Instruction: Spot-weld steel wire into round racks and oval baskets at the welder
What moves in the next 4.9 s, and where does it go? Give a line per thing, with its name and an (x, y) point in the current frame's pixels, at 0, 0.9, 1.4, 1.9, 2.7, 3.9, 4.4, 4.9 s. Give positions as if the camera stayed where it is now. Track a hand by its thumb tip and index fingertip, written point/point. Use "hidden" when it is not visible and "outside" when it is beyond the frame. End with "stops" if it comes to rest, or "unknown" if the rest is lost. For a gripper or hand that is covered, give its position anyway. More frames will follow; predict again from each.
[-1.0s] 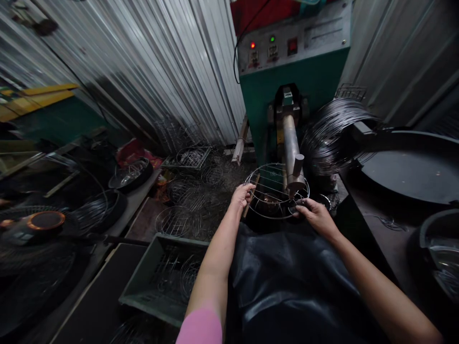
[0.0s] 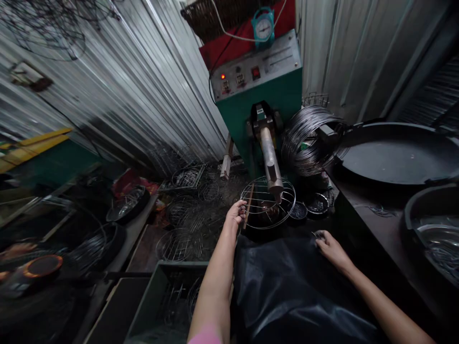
left hand: (247, 200)/(241, 204) (248, 201)/(242, 202) (247, 199)/(242, 200) (247, 197)/(241, 200) (242, 189)/(242, 197) (247, 202)/(241, 207) (248, 199)/(244, 204) (247, 196)/(243, 202)
right hand: (316, 238)/(314, 235) (283, 221)/(282, 219) (280, 217)/(280, 216) (282, 213)/(281, 213) (305, 214)/(302, 210) (282, 219)/(281, 218) (283, 213)/(282, 213) (280, 207)/(281, 208)

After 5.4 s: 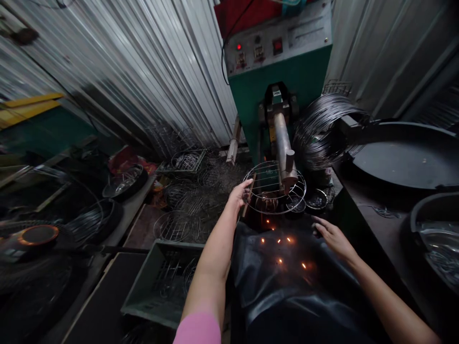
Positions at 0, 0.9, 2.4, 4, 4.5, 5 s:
round wire basket: (274, 188) (274, 190) (277, 191) (282, 199) (281, 212) (283, 224)
left hand: (253, 181)/(249, 188) (255, 190)/(247, 193) (257, 191)/(252, 196) (278, 204)/(278, 190) (270, 227)/(275, 216) (267, 237)/(276, 228)
right hand: (313, 219)/(308, 214) (286, 206)/(285, 209) (290, 199)/(289, 205) unknown

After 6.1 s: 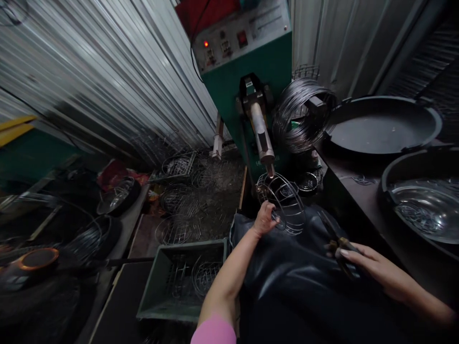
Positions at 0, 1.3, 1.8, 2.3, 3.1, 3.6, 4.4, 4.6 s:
round wire basket: (282, 204) (268, 220) (276, 217) (291, 220) (285, 213) (280, 210) (278, 216) (279, 219)
long-nose pliers: (339, 244) (333, 242) (327, 238) (332, 257) hidden hidden (335, 255) (335, 249)
left hand: (276, 217)/(276, 209) (263, 234)/(262, 219) (268, 231)/(270, 217) (278, 233)/(287, 220) (275, 229)/(278, 215) (275, 229)/(279, 214) (284, 234)/(284, 226) (285, 238)/(286, 227)
right hand: (341, 249)/(330, 250) (330, 250)/(323, 250) (327, 250)/(323, 249) (340, 264)/(334, 257) unknown

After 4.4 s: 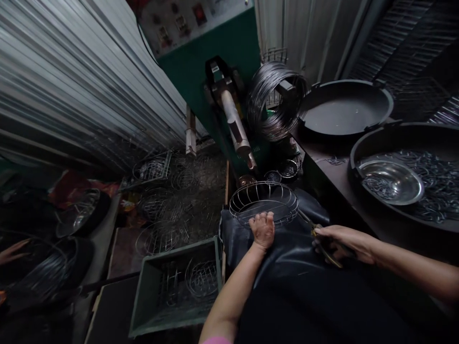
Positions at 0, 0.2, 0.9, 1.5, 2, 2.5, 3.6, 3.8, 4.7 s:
round wire basket: (263, 204) (264, 208) (263, 206) (253, 195) (258, 189) (253, 181) (257, 183) (254, 181) (254, 180)
long-nose pliers: (317, 232) (316, 227) (311, 221) hidden hidden hidden hidden hidden hidden
left hand: (270, 221)/(270, 213) (272, 224)/(271, 214) (269, 225)/(269, 212) (254, 210)/(246, 194) (256, 201)/(252, 190) (256, 194)/(252, 184) (263, 194)/(254, 184) (262, 191)/(252, 181) (262, 189)/(251, 181)

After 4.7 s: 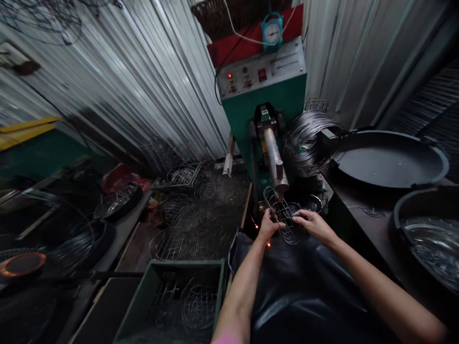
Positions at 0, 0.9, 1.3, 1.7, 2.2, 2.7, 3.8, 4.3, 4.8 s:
left hand: (287, 226)/(276, 214) (286, 223)/(277, 216) (283, 218)/(276, 214) (282, 213)/(277, 213) (278, 212)/(278, 216) (273, 210)/(280, 216) (281, 228)/(280, 213) stops
right hand: (293, 219)/(293, 222) (294, 224)/(293, 225) (292, 217)/(290, 217) (288, 211)/(289, 214) (291, 214)/(290, 216) (290, 210)/(289, 210) (293, 223)/(293, 224) (287, 208)/(288, 212) (290, 214)/(289, 214)

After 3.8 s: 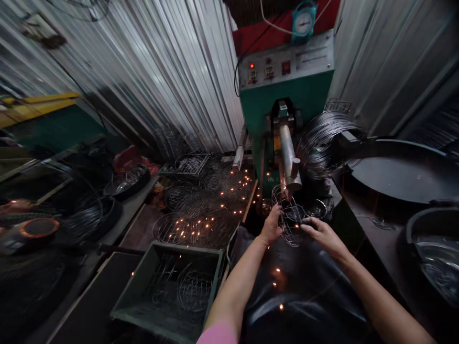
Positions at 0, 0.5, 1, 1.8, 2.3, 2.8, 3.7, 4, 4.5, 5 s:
left hand: (285, 226)/(285, 211) (288, 223)/(285, 207) (287, 225)/(284, 208) (286, 220)/(282, 204) (288, 218)/(280, 203) (287, 215)/(278, 201) (288, 216)/(279, 204) (287, 216)/(280, 207) (286, 213)/(281, 206) (283, 210)/(280, 207)
right hand: (299, 222)/(299, 223) (295, 207)/(294, 210) (297, 212)/(296, 212) (297, 208)/(297, 212) (299, 215)/(300, 218) (299, 210)/(298, 213) (298, 216)/(297, 218) (301, 220)/(300, 223) (297, 211)/(296, 214) (298, 212)/(297, 215)

